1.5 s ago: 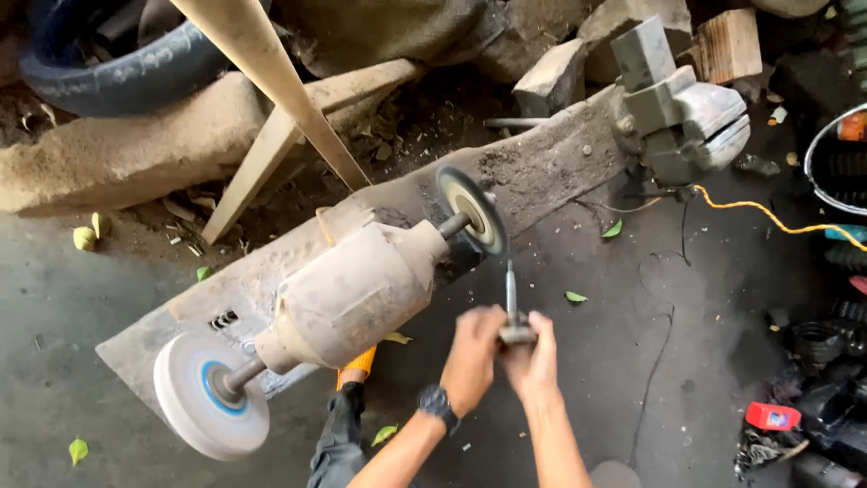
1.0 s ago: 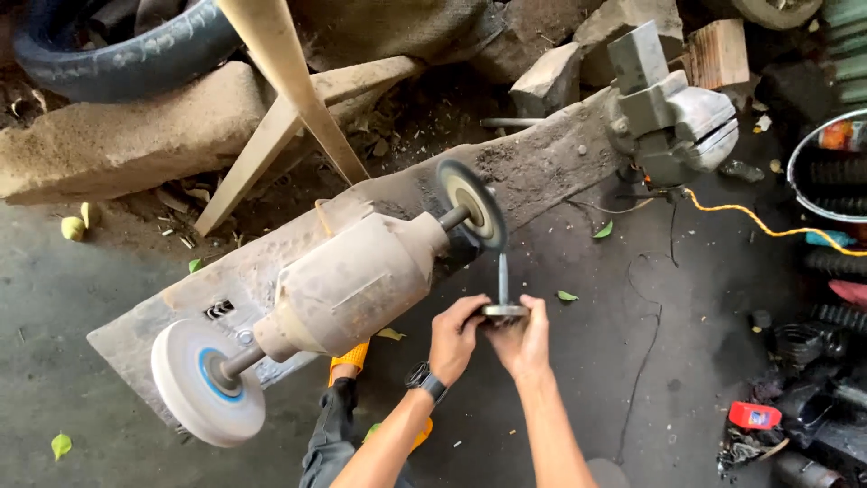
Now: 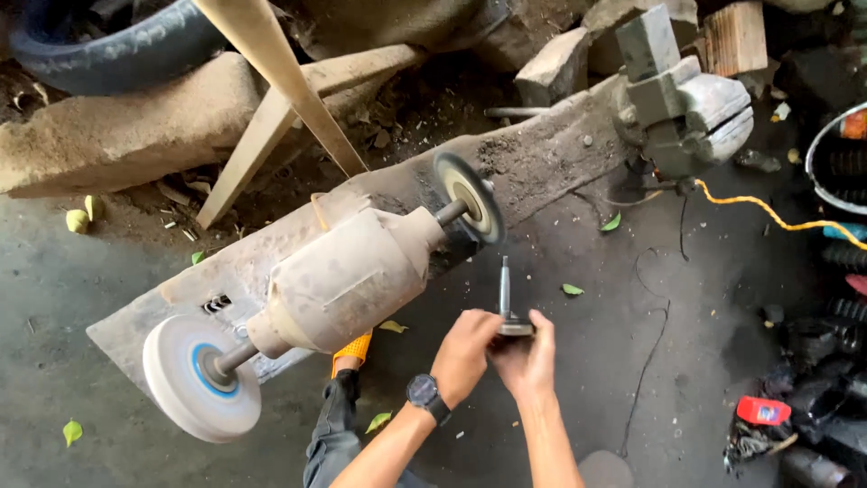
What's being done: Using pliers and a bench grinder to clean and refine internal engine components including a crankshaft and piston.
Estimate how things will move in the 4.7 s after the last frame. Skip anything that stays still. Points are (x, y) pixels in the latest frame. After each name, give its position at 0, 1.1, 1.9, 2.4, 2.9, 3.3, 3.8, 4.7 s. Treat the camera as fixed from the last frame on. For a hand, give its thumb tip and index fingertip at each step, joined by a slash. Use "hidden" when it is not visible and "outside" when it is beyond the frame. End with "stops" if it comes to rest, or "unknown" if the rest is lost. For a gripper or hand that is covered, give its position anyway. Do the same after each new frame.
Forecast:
steel crankshaft half with shaft: (509, 320) (541, 375) (521, 235) (527, 232) (530, 232) (530, 234) (526, 236) (520, 246)
left hand: (488, 337)/(500, 317) (522, 381)/(520, 368) (492, 264)/(486, 260) (503, 249)/(489, 247) (506, 247)/(491, 251) (508, 248)/(494, 252) (505, 252)/(492, 253) (501, 260)/(488, 269)
right hand: (532, 314)/(507, 318) (577, 369)/(543, 381) (527, 234)/(535, 234) (527, 253)/(530, 247) (524, 250)/(529, 240) (520, 258)/(530, 226) (525, 253)/(533, 244) (526, 253)/(530, 243)

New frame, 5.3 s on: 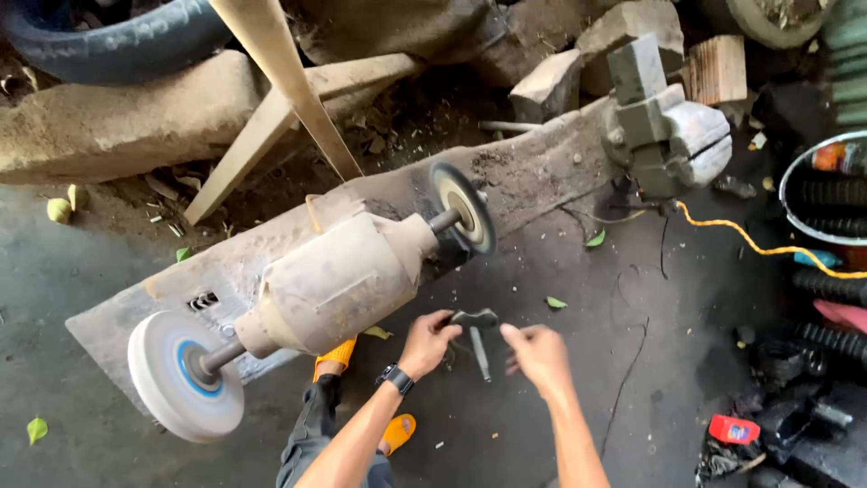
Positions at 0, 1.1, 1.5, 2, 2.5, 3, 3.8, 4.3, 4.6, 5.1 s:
steel crankshaft half with shaft: (475, 325) (491, 276) (458, 271) (499, 267) (479, 285) (469, 266) (514, 292) (480, 273) (518, 263) (515, 268)
left hand: (462, 330)/(464, 321) (479, 279)/(475, 277) (454, 276)/(450, 274) (478, 278)/(478, 269) (463, 287)/(458, 272) (462, 277)/(455, 269) (479, 302)/(489, 298) (457, 279)/(467, 282) (488, 276)/(494, 278) (487, 290)/(495, 291)
right hand: (501, 332)/(503, 336) (494, 286)/(491, 297) (466, 266)/(476, 275) (497, 274)/(499, 285) (468, 300)/(469, 315) (473, 271)/(486, 281) (508, 310)/(508, 292) (467, 280)/(478, 266) (497, 276)/(507, 265) (500, 289)/(507, 273)

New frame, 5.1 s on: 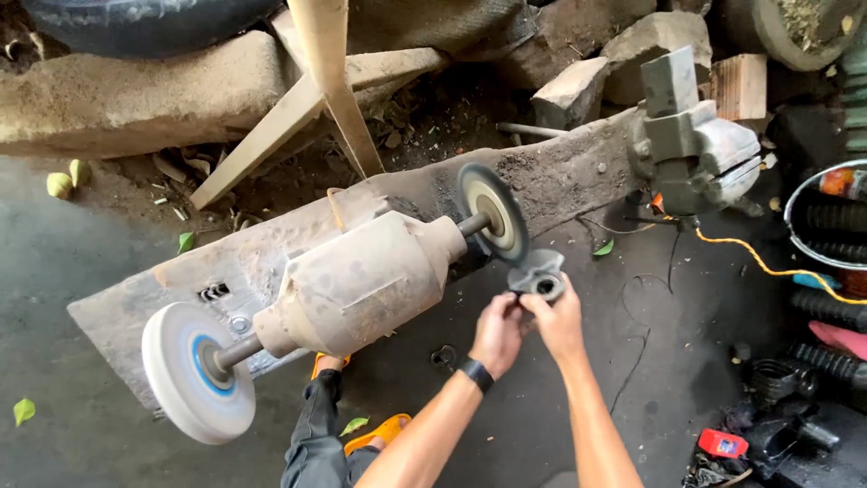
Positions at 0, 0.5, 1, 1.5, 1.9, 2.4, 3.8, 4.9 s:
steel crankshaft half with shaft: (538, 275) (516, 302) (516, 266) (507, 306) (502, 271) (521, 280) (492, 281) (390, 389)
left hand: (507, 296)/(515, 297) (478, 299)/(491, 302) (483, 272)/(489, 273) (487, 313)/(496, 300) (481, 282)/(493, 276) (489, 292)/(498, 290) (470, 302)/(477, 296) (389, 383)/(390, 393)
right hand: (523, 297)/(531, 280) (524, 321)/(510, 305) (494, 278)/(504, 272) (518, 327)/(507, 300) (497, 276)/(497, 260) (508, 290)/(519, 275) (492, 294)/(494, 279) (473, 419)/(469, 405)

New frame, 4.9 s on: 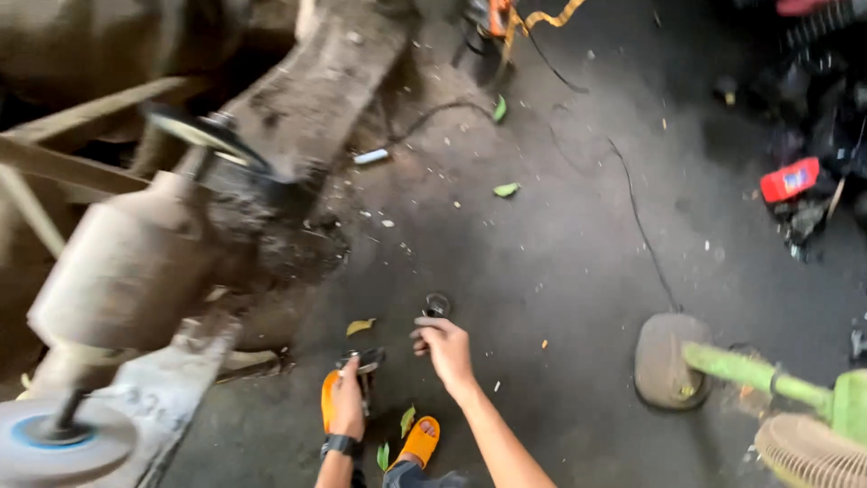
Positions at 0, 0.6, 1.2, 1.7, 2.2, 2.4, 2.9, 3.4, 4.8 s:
steel crankshaft half with shaft: (362, 366) (343, 314) (364, 369) outside outside outside outside outside outside
steel crankshaft half with shaft and pin: (436, 306) (434, 298) (480, 386) outside outside outside outside outside outside
left hand: (353, 361)/(367, 369) (338, 313)/(339, 321) (364, 369)/(359, 368) outside outside outside outside outside outside
right hand: (424, 333)/(415, 325) (427, 304)/(440, 296) (514, 380)/(496, 380) outside outside outside outside outside outside

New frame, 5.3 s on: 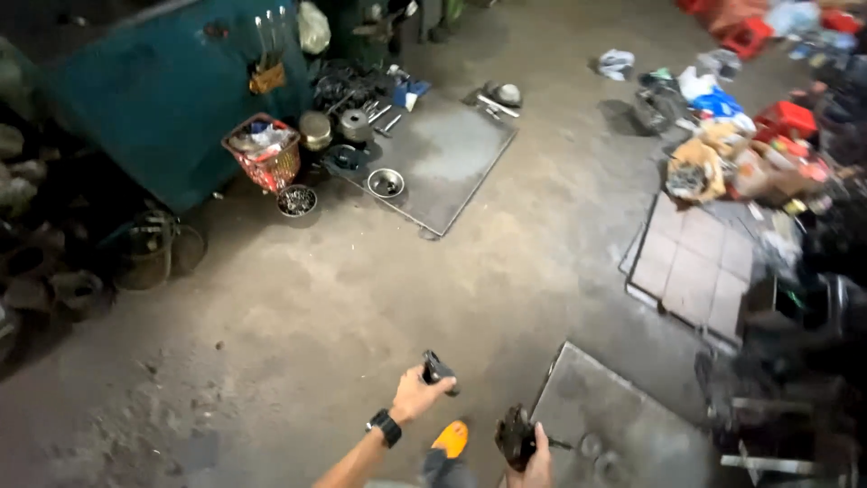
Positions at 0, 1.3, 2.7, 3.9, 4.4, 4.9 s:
steel crankshaft half with shaft: (438, 373) (505, 91) (422, 194) hidden (408, 192) (408, 192)
steel crankshaft half with shaft and pin: (518, 436) (541, 100) (407, 163) hidden (394, 174) (394, 174)
left hand: (450, 388)/(439, 386) (514, 83)/(507, 95) (424, 184)/(426, 186) unknown
right hand: (541, 427)/(519, 417) (541, 92)/(530, 104) (407, 164)/(398, 168) (400, 8)/(397, 12) outside outside

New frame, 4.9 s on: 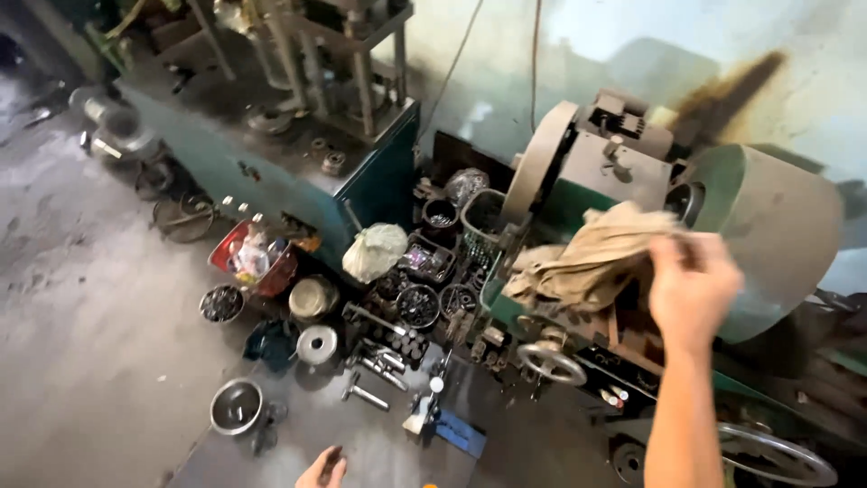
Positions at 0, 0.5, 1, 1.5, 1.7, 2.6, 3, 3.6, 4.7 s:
dirty beige rag: (593, 260) (465, 404) (275, 487) (284, 474) (309, 451) (281, 437) (277, 412) (471, 366) hidden
left hand: (343, 459)/(338, 445) (343, 432)/(370, 408) (328, 468)/(332, 453) (301, 455)/(299, 435) (297, 448)/(321, 415) (290, 439)/(267, 419) (305, 402)/(305, 389) (444, 436)/(457, 428) outside
right hand: (648, 238)/(655, 241) (563, 373)/(547, 353) outside outside (314, 480)/(323, 447) outside outside/(316, 445) (476, 379)/(487, 348) outside

